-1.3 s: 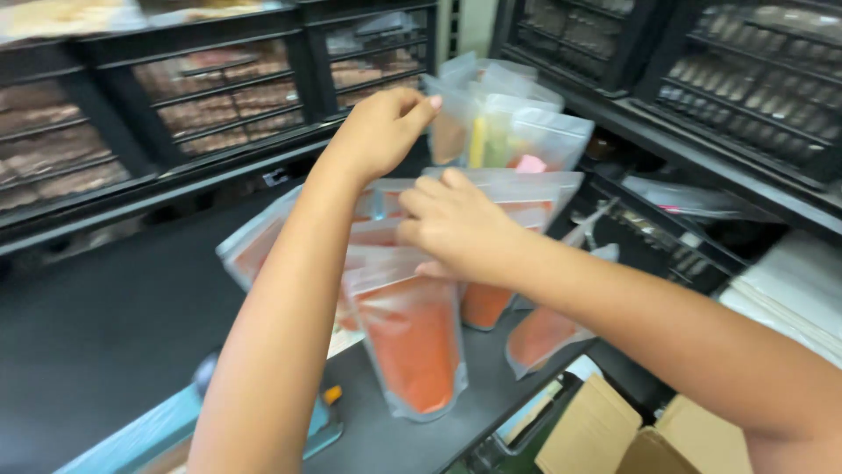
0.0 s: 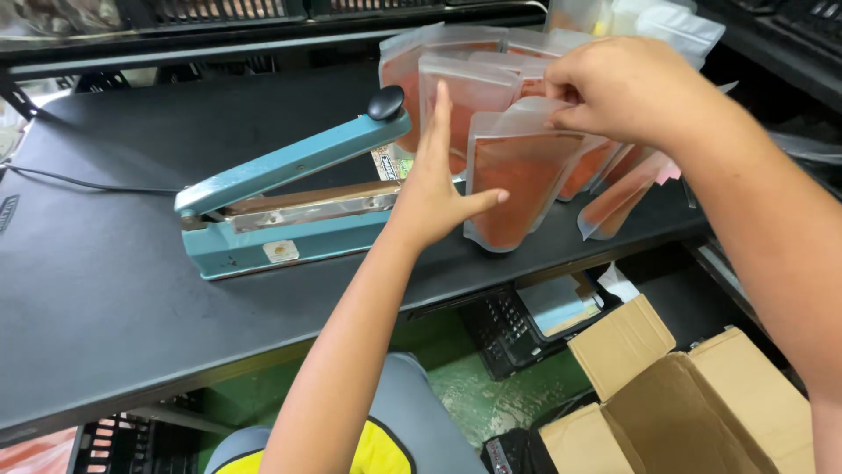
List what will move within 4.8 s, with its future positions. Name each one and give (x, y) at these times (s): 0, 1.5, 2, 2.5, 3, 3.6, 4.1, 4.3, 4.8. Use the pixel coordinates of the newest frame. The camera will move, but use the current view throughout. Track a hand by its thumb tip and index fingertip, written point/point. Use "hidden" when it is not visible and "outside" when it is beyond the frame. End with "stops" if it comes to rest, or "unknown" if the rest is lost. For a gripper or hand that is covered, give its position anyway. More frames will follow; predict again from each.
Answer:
clear pouch of red powder: (516, 178) outside outside (96, 456) (88, 455) (61, 435) (106, 412) (94, 418) (69, 433)
left hand: (507, 194)/(440, 83) outside outside outside outside (94, 463)/outside (105, 468)/outside outside (82, 471)/outside
right hand: (559, 121)/(577, 111) outside (0, 458)/(35, 426) (112, 457)/(126, 440) (84, 449)/(117, 428) (66, 422)/(62, 403) (134, 429)/(142, 407) (119, 412)/(128, 388) (97, 442)/(100, 401)

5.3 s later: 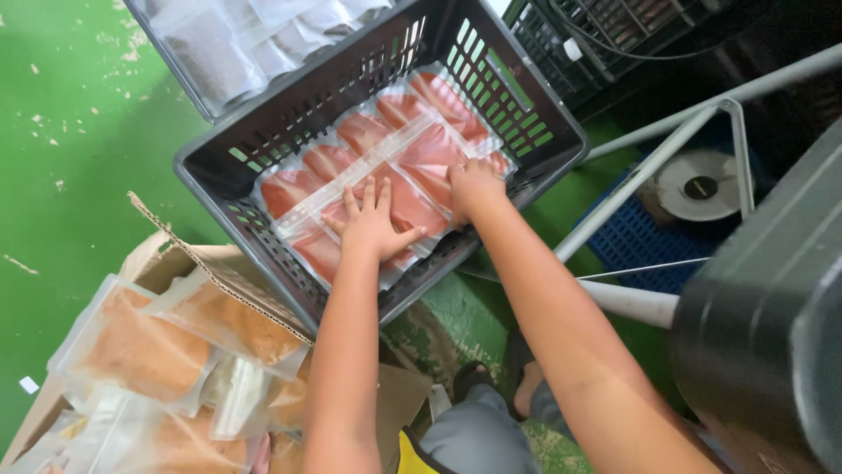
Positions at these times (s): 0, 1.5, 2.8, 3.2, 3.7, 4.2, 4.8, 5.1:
clear pouch of red powder: (434, 161) (412, 196) stops

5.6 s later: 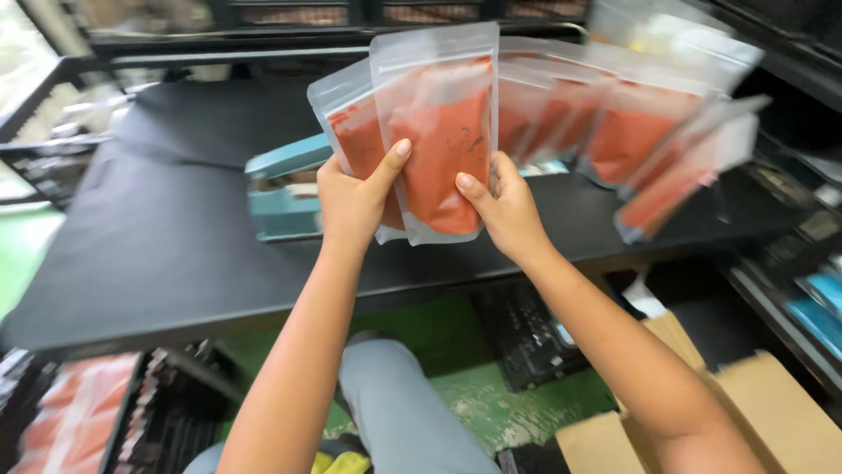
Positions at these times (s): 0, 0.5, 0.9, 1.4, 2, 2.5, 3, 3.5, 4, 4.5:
clear pouch of red powder: (441, 134) (158, 207) outside outside (63, 389) (112, 362) (129, 353) (82, 366) (82, 366) hidden
clear pouch of red powder: (358, 138) (42, 247) outside outside (45, 473) (51, 464) (62, 462) (35, 459) (61, 371) hidden
clear pouch of red powder: hidden hidden hidden hidden (87, 462) (86, 454) (95, 450) (82, 448) (93, 436) (91, 435)
left hand: (413, 145)/(389, 149) (118, 227)/(99, 238) outside outside (67, 456)/outside (68, 454)/outside (74, 451)/outside (58, 447)/(54, 467) (72, 442)/(85, 439) (110, 434)/(110, 435)
right hand: (458, 175)/(462, 162) (201, 240)/(211, 217) (19, 366)/(49, 338) outside/(36, 410) (84, 382)/(109, 366) (134, 351)/(153, 333) (169, 360)/(177, 339) (71, 429)/(88, 421) (54, 376)/(32, 348) unknown

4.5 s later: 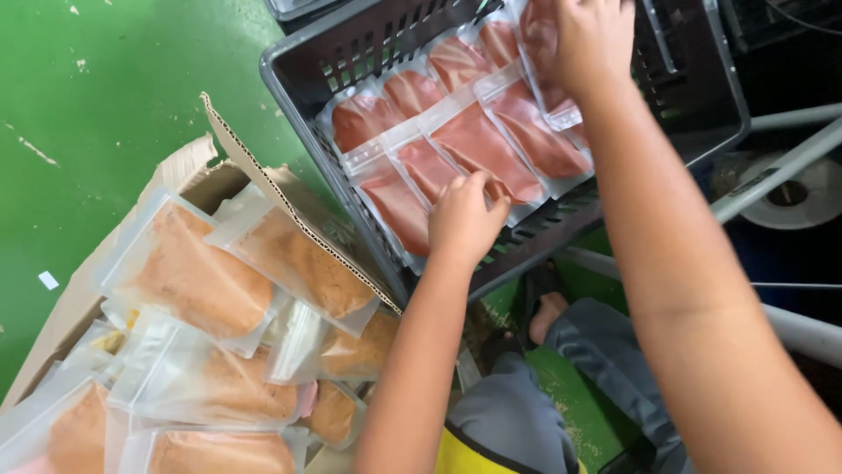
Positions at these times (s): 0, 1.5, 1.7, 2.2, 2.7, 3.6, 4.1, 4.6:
left hand: (504, 198)/(492, 182) (762, 397)/(751, 360) outside unknown

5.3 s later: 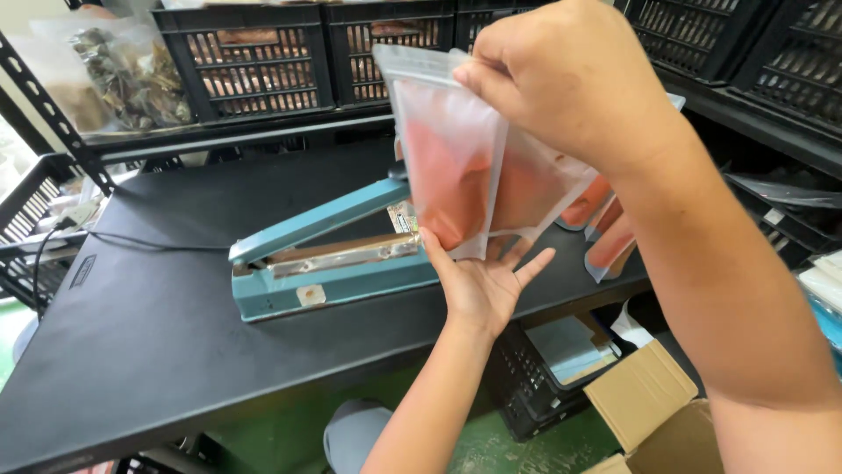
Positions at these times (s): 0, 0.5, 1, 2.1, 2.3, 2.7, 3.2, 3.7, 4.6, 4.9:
clear pouch of red powder: (447, 155) (334, 257) (112, 408) outside outside outside outside outside outside outside
clear pouch of red powder: (529, 191) (416, 308) (216, 409) outside outside outside outside outside outside outside
left hand: (417, 235)/(488, 205) (321, 322)/(387, 287) outside/(169, 410) outside outside outside outside outside outside outside
right hand: (467, 67)/(516, 85) (345, 193)/(388, 201) (135, 360)/(184, 351) outside outside outside outside/(48, 468) outside outside outside

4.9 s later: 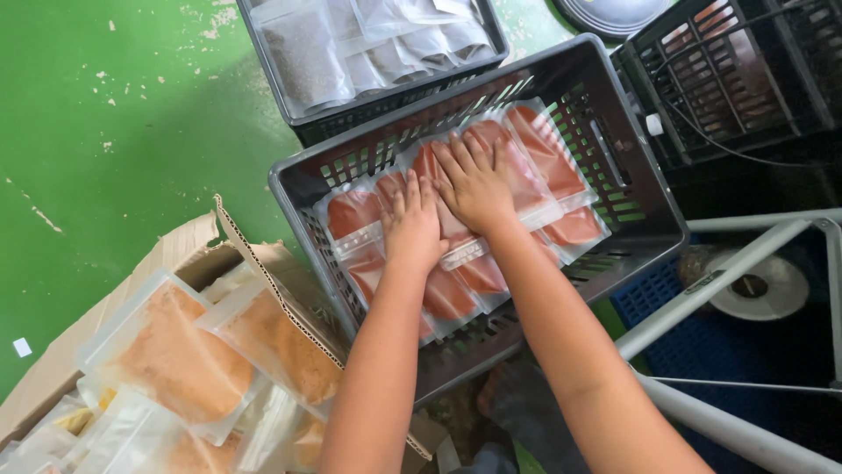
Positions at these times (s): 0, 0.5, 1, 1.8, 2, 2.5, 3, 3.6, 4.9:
clear pouch of red powder: (447, 208) (449, 189) (461, 207) (461, 207) (461, 207) hidden hidden hidden hidden
left hand: (451, 247)/(426, 179) (447, 257)/(442, 185) (461, 259)/(450, 201) unknown
right hand: (435, 179)/(437, 144) (454, 215)/(447, 173) (529, 337)/(535, 290) unknown

